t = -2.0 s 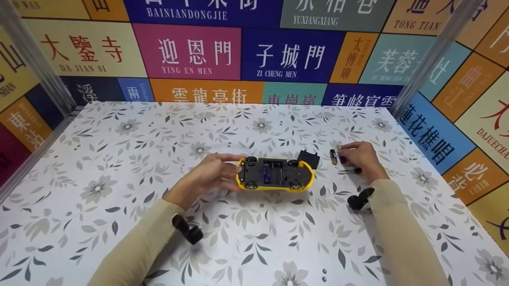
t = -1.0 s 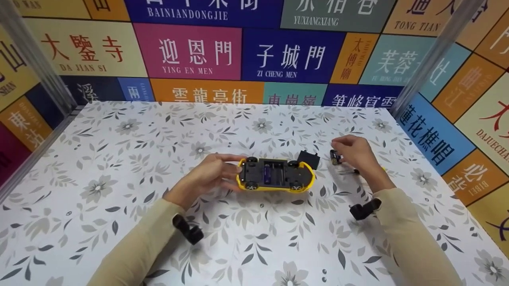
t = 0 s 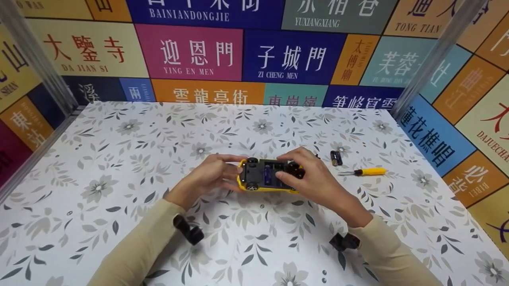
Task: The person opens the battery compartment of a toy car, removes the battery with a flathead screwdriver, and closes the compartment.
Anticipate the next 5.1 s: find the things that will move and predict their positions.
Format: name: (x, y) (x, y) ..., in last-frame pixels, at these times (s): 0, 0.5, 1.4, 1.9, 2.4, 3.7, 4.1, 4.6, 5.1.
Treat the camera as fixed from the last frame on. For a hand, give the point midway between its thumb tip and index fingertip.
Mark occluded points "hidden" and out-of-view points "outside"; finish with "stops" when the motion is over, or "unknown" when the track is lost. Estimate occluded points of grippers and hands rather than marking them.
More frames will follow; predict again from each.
purple battery: (268, 176) (269, 175) (269, 175) (270, 181) (271, 178) (320, 133) (345, 130) (352, 141) (349, 150)
right hand: (282, 164) (273, 173) (272, 173) (271, 181) (271, 176) (325, 120) (349, 117) (354, 130) (351, 139)

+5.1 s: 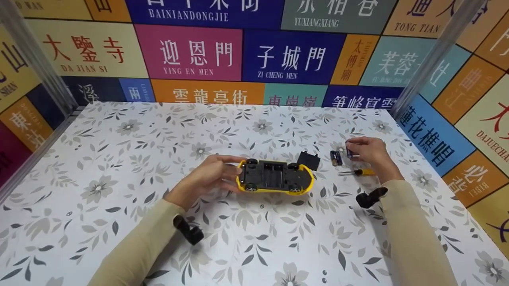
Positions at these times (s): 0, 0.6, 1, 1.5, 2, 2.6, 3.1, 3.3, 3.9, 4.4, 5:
yellow toy car: (274, 177) (274, 176) (274, 177) (275, 177) (274, 176) (275, 174) (273, 164) (272, 156) (275, 149) (277, 151) (276, 157)
left hand: (249, 163) (249, 163) (249, 162) (249, 164) (249, 163) (249, 161) (245, 156) (243, 152) (246, 147) (249, 152) (254, 158)
right hand: (350, 139) (350, 147) (349, 148) (349, 145) (347, 139) (338, 151) (325, 159) (320, 159) (311, 151) (307, 146) (307, 146)

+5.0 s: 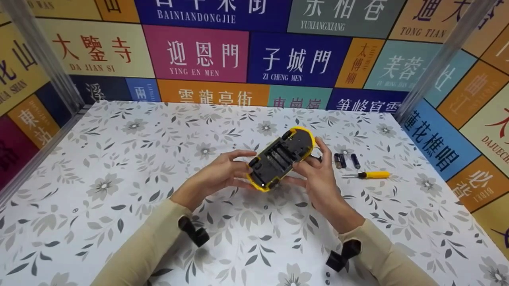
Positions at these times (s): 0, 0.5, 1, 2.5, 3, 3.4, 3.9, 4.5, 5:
yellow toy car: (281, 158) (272, 169) (269, 170) (264, 169) stops
black battery cover: (313, 162) (313, 162) (313, 162) (313, 162) (313, 162) (311, 163) (312, 162) (309, 160) (308, 150)
right hand: (312, 148) (299, 150) (292, 149) (302, 141) (324, 142) (322, 151) (321, 158) (320, 155) (320, 143)

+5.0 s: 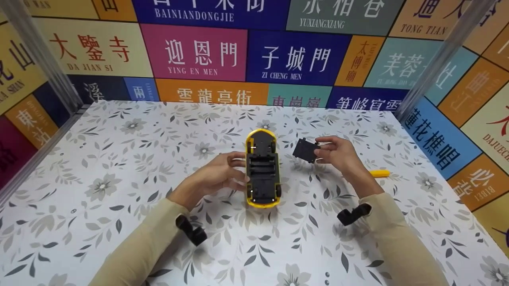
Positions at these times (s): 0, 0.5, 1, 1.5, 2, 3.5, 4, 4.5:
black battery cover: (306, 150) (292, 147) (277, 155) (263, 165) stops
right hand: (319, 142) (309, 138) (292, 143) (280, 151) (279, 153) (278, 155) (277, 156) (283, 148)

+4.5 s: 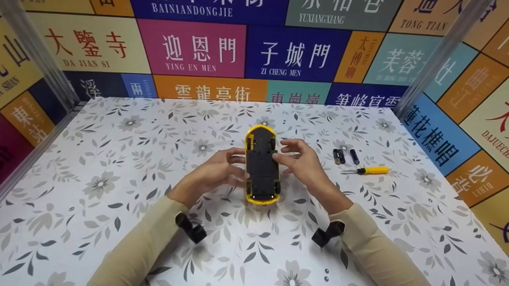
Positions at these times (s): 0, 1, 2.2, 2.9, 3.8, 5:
yellow toy car: (262, 165) (262, 165) (261, 161) (262, 161) (257, 159) (258, 155)
left hand: (255, 161) (253, 161) (254, 152) (255, 149) (255, 146) (250, 147)
right hand: (282, 145) (279, 148) (272, 154) (268, 153) (265, 152) (277, 145)

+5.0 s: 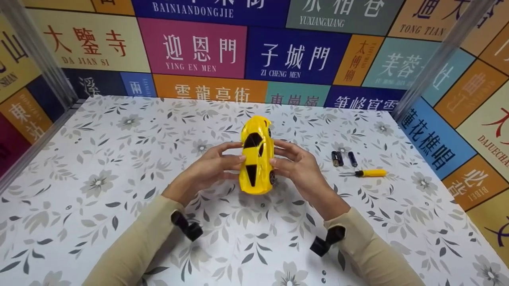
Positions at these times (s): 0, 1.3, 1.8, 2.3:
yellow toy car: (257, 156) (249, 160) (242, 156) (235, 158)
left hand: (249, 148) (244, 149) (237, 145) (231, 147)
right hand: (276, 146) (266, 153) (257, 149) (250, 150)

